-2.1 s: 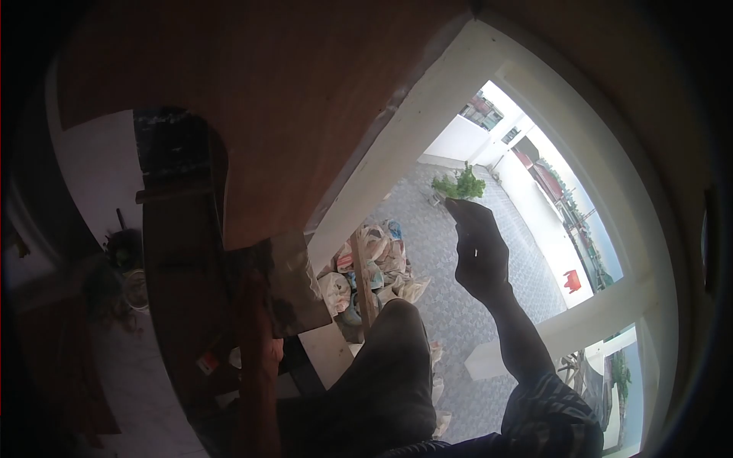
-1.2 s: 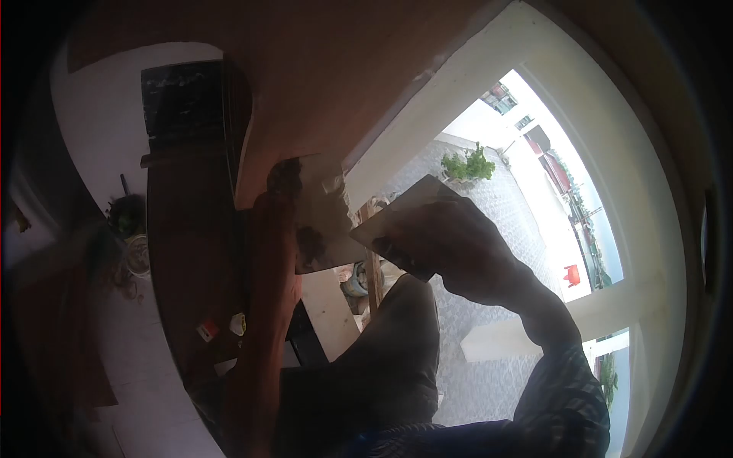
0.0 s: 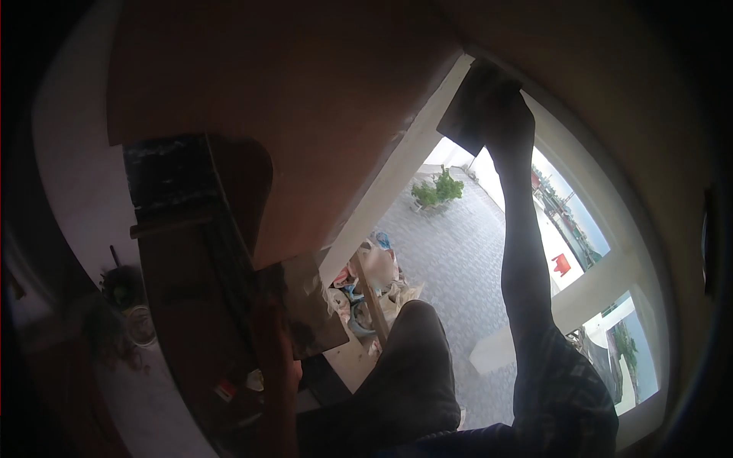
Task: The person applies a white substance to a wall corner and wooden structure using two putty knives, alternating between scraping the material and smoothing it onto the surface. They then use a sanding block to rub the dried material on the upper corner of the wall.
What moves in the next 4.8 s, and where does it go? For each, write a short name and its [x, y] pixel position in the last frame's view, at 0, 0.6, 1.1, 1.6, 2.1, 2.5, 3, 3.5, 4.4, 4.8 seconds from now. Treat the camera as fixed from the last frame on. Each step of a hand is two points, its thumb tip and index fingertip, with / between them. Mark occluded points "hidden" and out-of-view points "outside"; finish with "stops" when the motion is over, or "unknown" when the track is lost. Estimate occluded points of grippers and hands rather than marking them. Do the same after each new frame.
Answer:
wide metal putty blade with crusted grip and putty mound: [307, 309] [264, 337] [245, 353] [219, 360] [222, 358] [224, 361] [212, 358] [209, 365] stops
flat rectangular metal putty scraper: [476, 108] [467, 90] [465, 87] [452, 82] [462, 74] [462, 84] [441, 67] [458, 79] [446, 73] [456, 74]
left hand: [271, 300]/[265, 289] [226, 335]/[230, 326] [209, 340]/[220, 334] [179, 344]/[195, 336] [181, 340]/[196, 331] [182, 343]/[199, 334] [171, 340]/[188, 333] [168, 346]/[185, 337] stops
right hand: [480, 84]/[486, 83] [465, 73]/[475, 63] [458, 59]/[471, 56] [445, 63]/[448, 59] [454, 54]/[465, 55] [456, 63]/[459, 59] [431, 54]/[429, 47] [449, 67]/[450, 63] [437, 57]/[438, 48] [451, 55]/[463, 50]

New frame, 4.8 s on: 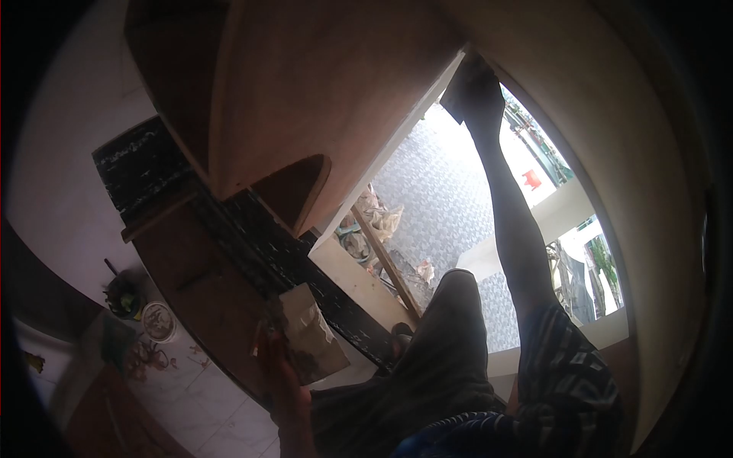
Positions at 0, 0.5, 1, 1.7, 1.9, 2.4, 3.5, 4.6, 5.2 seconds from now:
wide metal putty blade with crusted grip and putty mound: [306, 333] [306, 330] [307, 326] [310, 325] [310, 325] [309, 326] [315, 317] [362, 287] [366, 287]
flat rectangular metal putty scraper: [464, 88] [458, 83] [467, 83] [461, 87] [466, 93] [458, 86] [469, 84] [463, 75] [463, 71]
left hand: [274, 336]/[274, 322] [274, 332]/[275, 318] [274, 327]/[276, 314] [276, 326]/[278, 313] [276, 327]/[277, 314] [275, 328]/[278, 316] [291, 325]/[290, 316] [348, 296]/[337, 289] [353, 296]/[341, 288]
right hand: [462, 73]/[470, 66] [467, 66]/[473, 57] [470, 76]/[473, 62] [469, 71]/[474, 62] [478, 85]/[480, 76] [471, 71]/[474, 59] [481, 101]/[474, 72] [468, 85]/[461, 63] [460, 86]/[457, 62]

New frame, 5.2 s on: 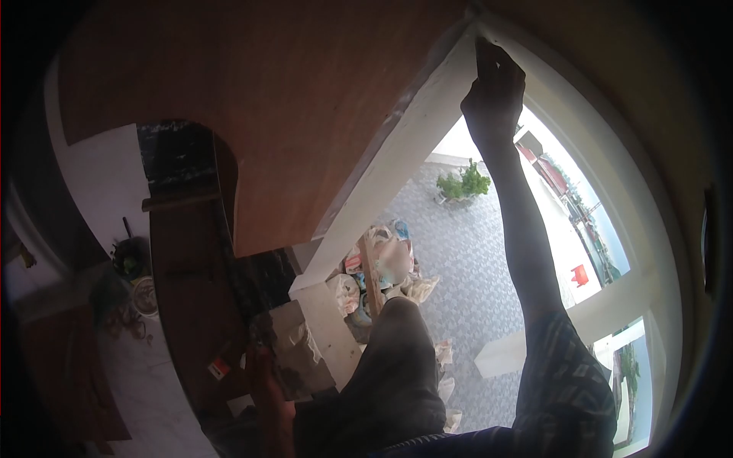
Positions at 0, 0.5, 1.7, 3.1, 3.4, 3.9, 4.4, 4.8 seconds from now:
flat rectangular metal putty scraper: [486, 55] [481, 69] [483, 57] [450, 86] [437, 102] [412, 139] [384, 175] [370, 194]
right hand: [486, 81]/[474, 38] [479, 97]/[471, 65] [492, 85]/[476, 42] [443, 109]/[435, 77] [424, 119]/[421, 93] [400, 156]/[396, 128] [372, 183]/[373, 164] [356, 200]/[357, 183]

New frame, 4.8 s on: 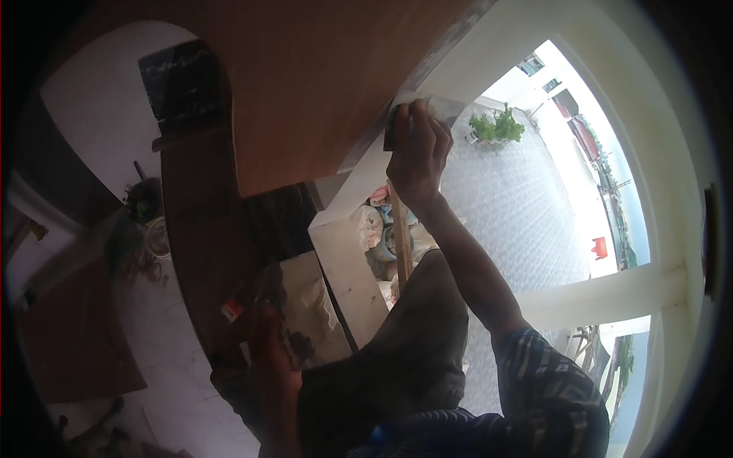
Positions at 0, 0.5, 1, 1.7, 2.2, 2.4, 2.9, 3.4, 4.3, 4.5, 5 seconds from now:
wide metal putty blade with crusted grip and putty mound: [304, 311] [301, 315] [299, 307] [324, 276] [326, 265] [324, 265] [323, 270] stops
flat rectangular metal putty scraper: [420, 121] [392, 153] [365, 193] [376, 258] [401, 270] [412, 282] outside outside outside outside [551, 5]
left hand: [267, 312]/[270, 299] [264, 315]/[266, 300] [260, 311]/[259, 293] [292, 270]/[295, 257] [292, 257]/[287, 235] [291, 258]/[285, 239] [284, 262]/[280, 248] [288, 268]/[288, 256] [286, 272]/[287, 259] [289, 271]/[290, 256] [285, 275]/[286, 260]
right hand: [401, 128]/[405, 107] [374, 156]/[378, 140] [356, 208]/[352, 186] [414, 273]/[390, 260] [402, 302]/[381, 290] [457, 280]/[424, 279] unknown

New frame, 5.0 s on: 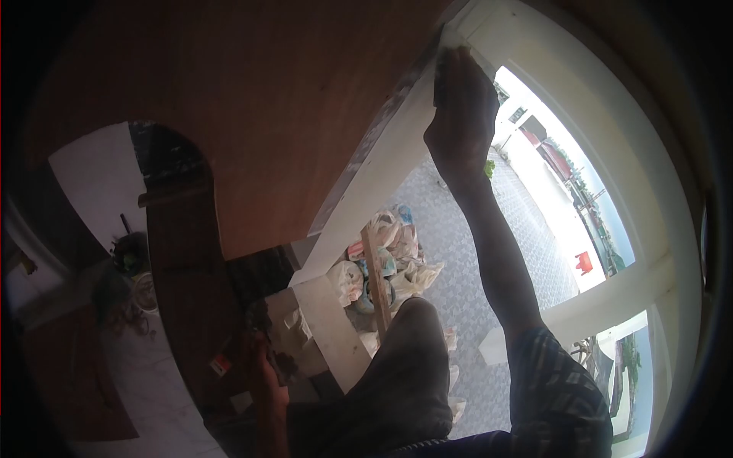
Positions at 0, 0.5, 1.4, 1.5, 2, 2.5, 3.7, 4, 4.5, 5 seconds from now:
wide metal putty blade with crusted grip and putty mound: [287, 335] [286, 337] [289, 334] [292, 334] [315, 308] [281, 318] [282, 344] [282, 345] [278, 343] [281, 356]
flat rectangular metal putty scraper: [464, 69] [438, 100] [440, 193] [440, 189] [352, 318] [421, 238] [452, 159] [450, 159] [462, 179] [476, 282]
left hand: [257, 337]/[259, 324] [256, 338]/[257, 327] [257, 339]/[259, 327] [259, 334]/[261, 321] [281, 307]/[292, 292] [245, 320]/[253, 304] [249, 347]/[253, 333] [250, 349]/[255, 334] [247, 351]/[252, 335] [249, 359]/[252, 348]
right hand: [447, 87]/[447, 54] [422, 116]/[426, 86] [450, 201]/[448, 188] [455, 189]/[454, 176] [363, 350]/[355, 333] [439, 253]/[427, 228] [439, 150]/[442, 127] [437, 151]/[439, 127] [466, 172]/[470, 144] [465, 267]/[466, 263]

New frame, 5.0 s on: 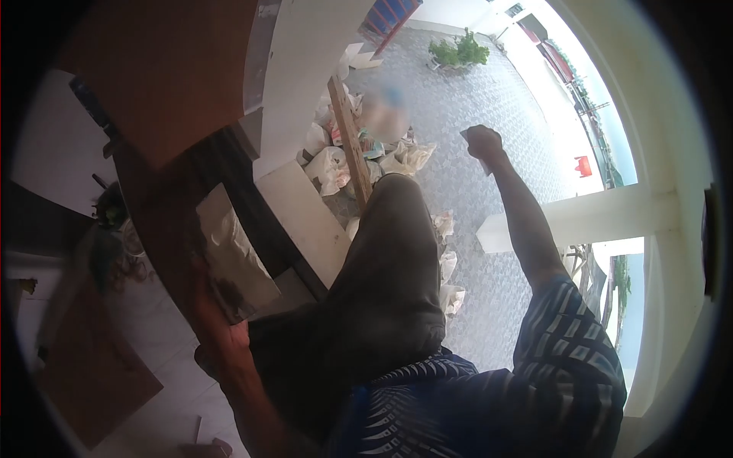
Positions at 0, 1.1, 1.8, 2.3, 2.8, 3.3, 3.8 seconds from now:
wide metal putty blade with crusted grip and putty mound: [234, 252] [241, 276] [251, 242] [252, 199] [249, 179] [259, 187] [251, 199]
flat rectangular metal putty scraper: [475, 149] hidden [408, 142] [327, 162] [335, 148] hidden hidden
left hand: [191, 264]/[200, 250] [201, 283]/[210, 274] [215, 247]/[222, 236] [213, 198]/[222, 181] [208, 185]/[209, 166] [210, 192]/[211, 181] [209, 204]/[213, 187]
right hand: [461, 131]/[461, 127] [382, 195]/[379, 191] [420, 131]/[412, 129] [378, 159]/[347, 156] [359, 184]/[320, 179] unknown

